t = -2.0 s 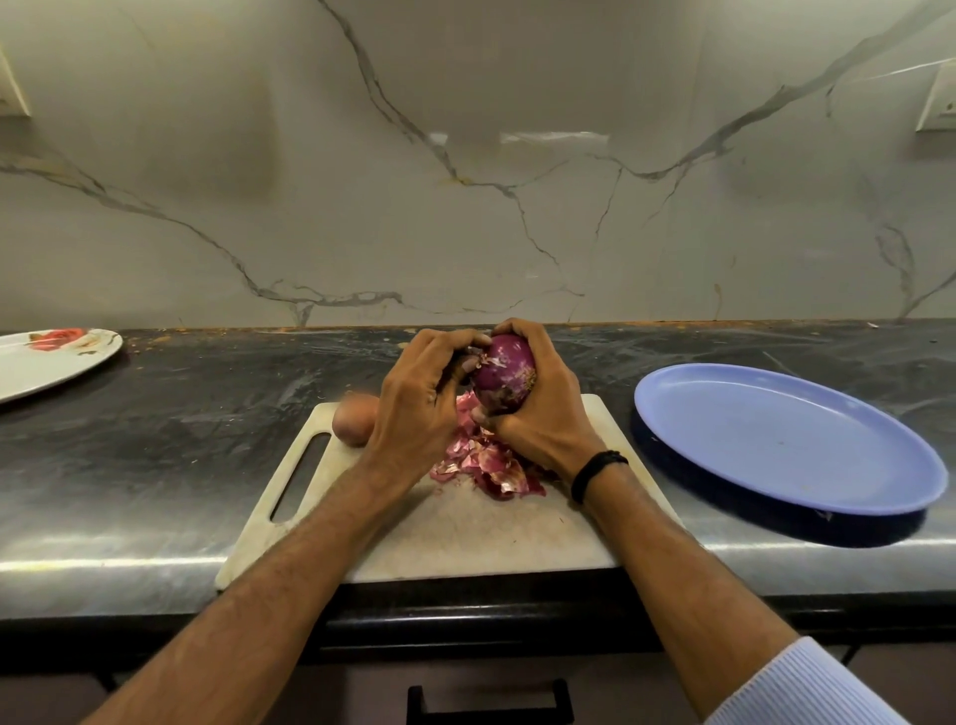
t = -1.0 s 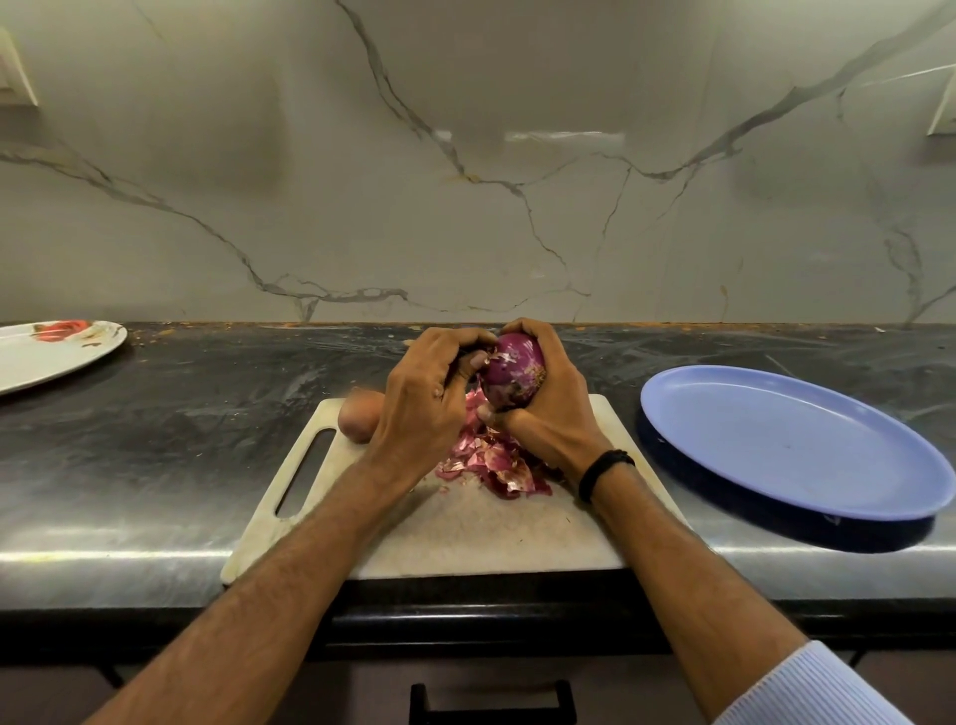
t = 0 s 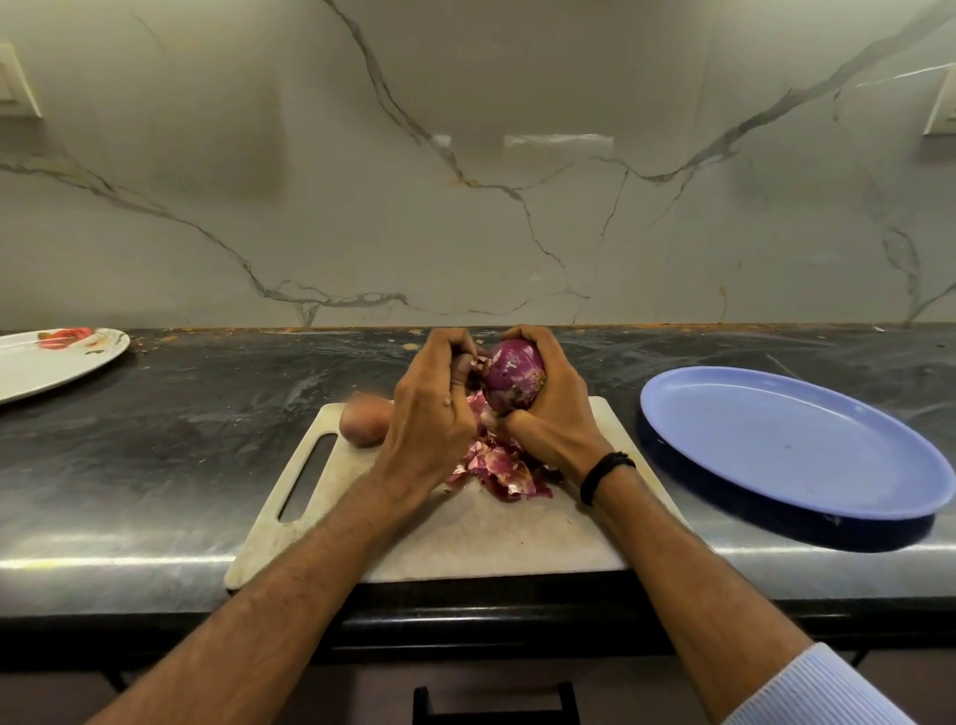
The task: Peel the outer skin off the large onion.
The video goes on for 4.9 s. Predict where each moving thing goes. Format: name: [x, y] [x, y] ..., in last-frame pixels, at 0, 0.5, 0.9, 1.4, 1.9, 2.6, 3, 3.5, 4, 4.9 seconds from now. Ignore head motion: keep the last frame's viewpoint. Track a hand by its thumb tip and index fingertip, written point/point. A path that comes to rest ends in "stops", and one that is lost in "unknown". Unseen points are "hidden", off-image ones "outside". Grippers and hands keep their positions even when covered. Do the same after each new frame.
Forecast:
large red onion: [514, 375] [510, 373] [509, 381] [510, 380] [503, 385] [508, 369] [507, 372] [506, 375] [513, 371] [524, 353]
left hand: [456, 361]/[471, 356] [483, 352]/[474, 339] [478, 369]/[478, 350] [478, 368]/[478, 355] [487, 379]/[479, 365] [483, 355]/[480, 335] [482, 359]/[479, 335] [482, 364]/[476, 348] [493, 371]/[486, 348] [465, 368]/[472, 373]
right hand: [488, 412]/[506, 339] [483, 410]/[506, 335] [484, 413]/[503, 343] [485, 414]/[503, 342] [493, 420]/[499, 349] [467, 418]/[508, 329] [465, 416]/[505, 323] [496, 408]/[503, 334] [501, 402]/[510, 330] [476, 390]/[524, 316]

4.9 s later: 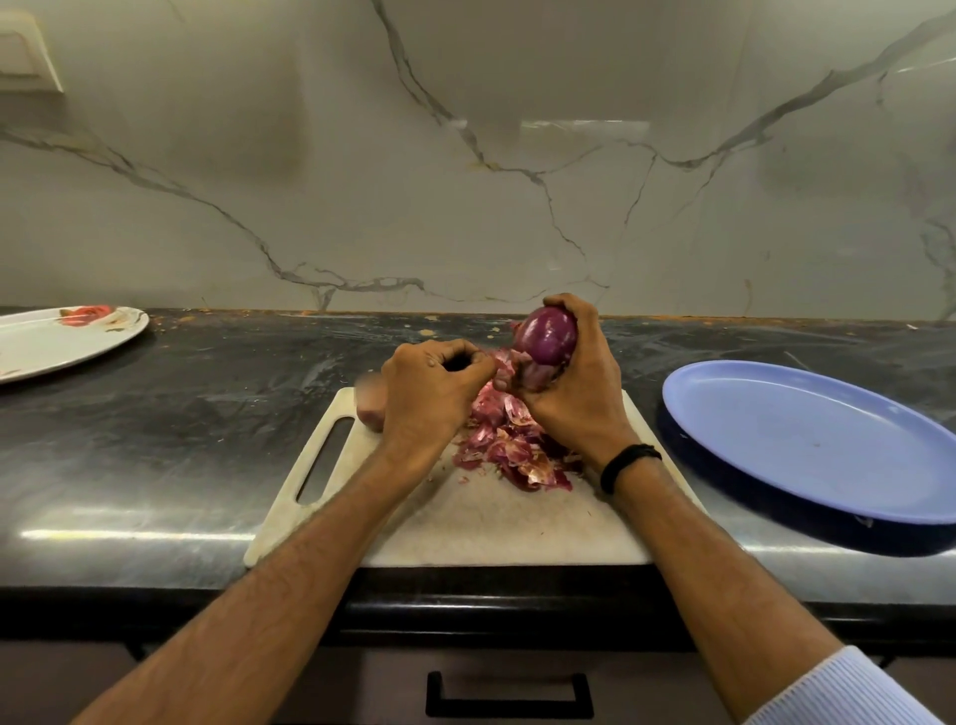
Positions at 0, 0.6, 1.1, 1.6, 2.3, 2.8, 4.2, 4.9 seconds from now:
large red onion: [545, 341] [546, 344] [549, 343] [527, 355] [527, 361] [531, 364] [549, 364] [546, 375]
left hand: [485, 355]/[492, 360] [551, 373]/[511, 318] [453, 355]/[466, 315] [503, 340]/[496, 317] [501, 351]/[494, 332] [502, 353]/[503, 345] [499, 367]/[506, 330] [525, 370]/[519, 334]
right hand: [495, 377]/[547, 303] [515, 370]/[561, 314] [496, 365]/[561, 312] [487, 400]/[535, 318] [497, 403]/[535, 318] [504, 405]/[537, 322] [575, 334]/[544, 329] [568, 329]/[534, 330]

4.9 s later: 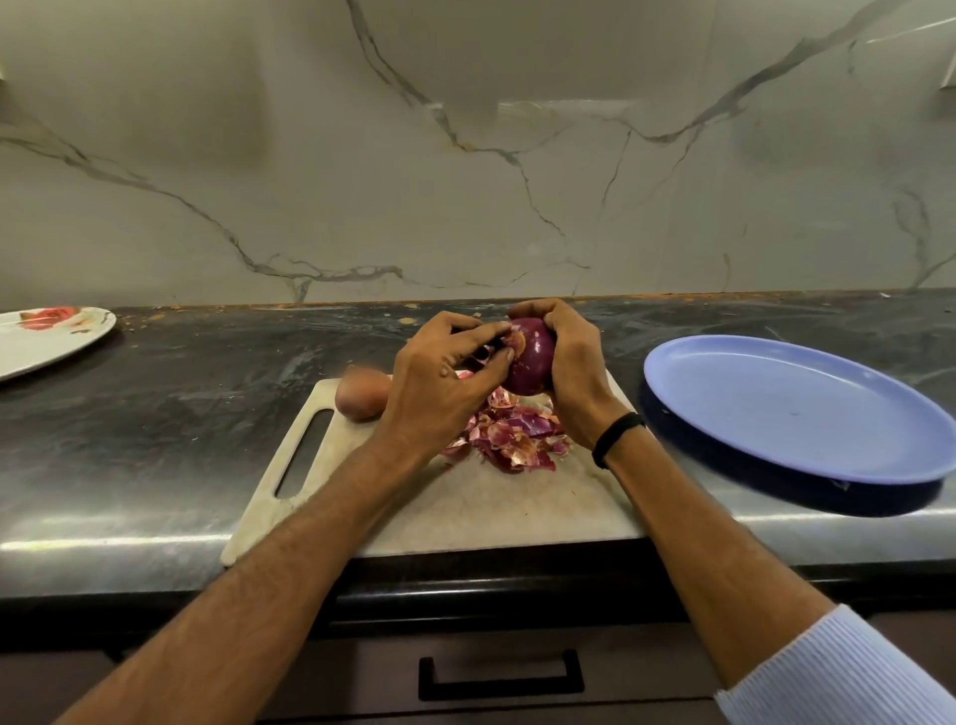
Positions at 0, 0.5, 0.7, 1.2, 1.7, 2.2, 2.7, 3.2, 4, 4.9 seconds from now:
left hand: [504, 352]/[497, 316] [498, 359]/[495, 339] [496, 360]/[494, 346] [505, 368]/[504, 368] [487, 336]/[481, 358] [508, 350]/[507, 327] [505, 357]/[501, 337] [506, 356]/[516, 359] [512, 358]/[503, 348] [505, 343]/[505, 325]
right hand: [546, 308]/[513, 311] [540, 318]/[510, 323] [536, 320]/[508, 322] [553, 319]/[529, 316] [566, 314]/[544, 307] [551, 300]/[526, 317] [550, 308]/[518, 324] [555, 306]/[521, 318] [550, 299]/[517, 302] [552, 288]/[524, 324]

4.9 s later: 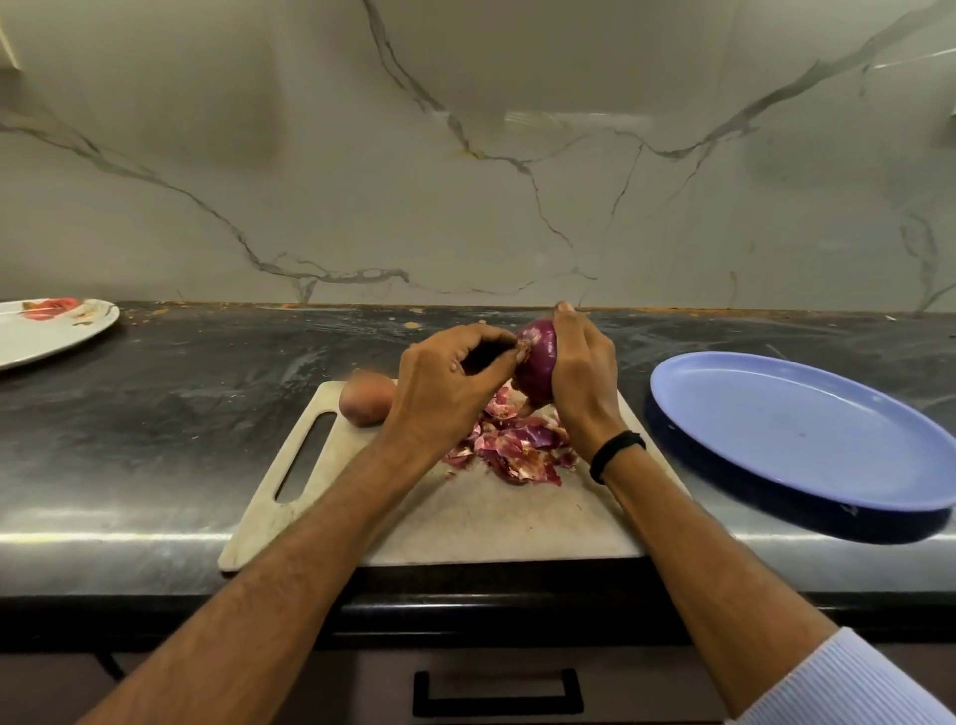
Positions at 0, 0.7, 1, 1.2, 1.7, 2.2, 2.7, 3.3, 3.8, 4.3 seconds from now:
left hand: [514, 352]/[514, 335] [498, 341]/[512, 340] [511, 348]/[510, 328] [510, 358]/[510, 339] [502, 365]/[504, 378] [513, 348]/[515, 331] [514, 366]/[501, 354] [499, 337]/[502, 321] [509, 353]/[508, 337] [489, 340]/[502, 336]
right hand: [563, 299]/[533, 334] [544, 316]/[524, 317] [551, 316]/[531, 319] [546, 322]/[532, 320] [536, 329]/[520, 324] [558, 312]/[533, 316] [545, 327]/[523, 332] [552, 316]/[523, 323] [552, 321]/[525, 330] [580, 312]/[553, 312]

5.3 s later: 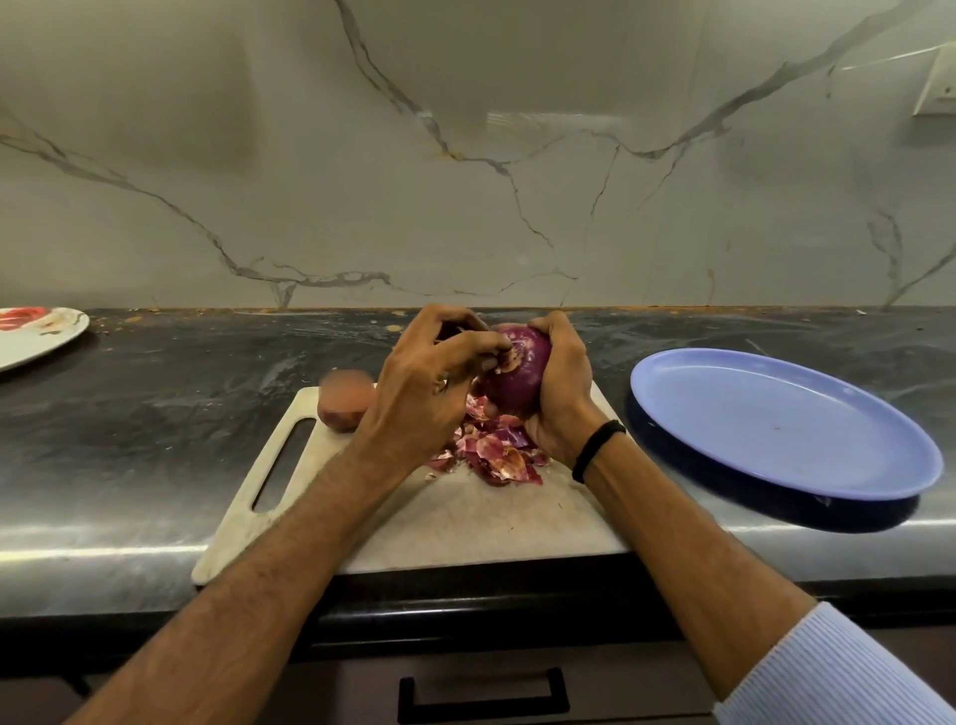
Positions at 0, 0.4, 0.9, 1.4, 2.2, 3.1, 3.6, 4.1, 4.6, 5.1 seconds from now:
large red onion: [517, 368] [519, 364] [517, 369] [510, 363] [442, 323] [445, 328] [449, 331] [452, 333] [458, 340] [466, 352]
left hand: [478, 360]/[494, 337] [495, 358]/[498, 334] [498, 370]/[493, 351] [527, 407]/[487, 320] [467, 354]/[423, 281] [475, 359]/[432, 290] [477, 366]/[432, 294] [479, 380]/[444, 294] [479, 386]/[456, 299] [499, 391]/[460, 307]
right hand: [527, 319]/[500, 335] [535, 319]/[509, 334] [536, 325]/[506, 338] [528, 325]/[494, 337] [469, 364]/[487, 310] [479, 357]/[488, 340] [483, 358]/[484, 347] [493, 327]/[500, 320] [507, 336]/[499, 330] [513, 354]/[499, 352]

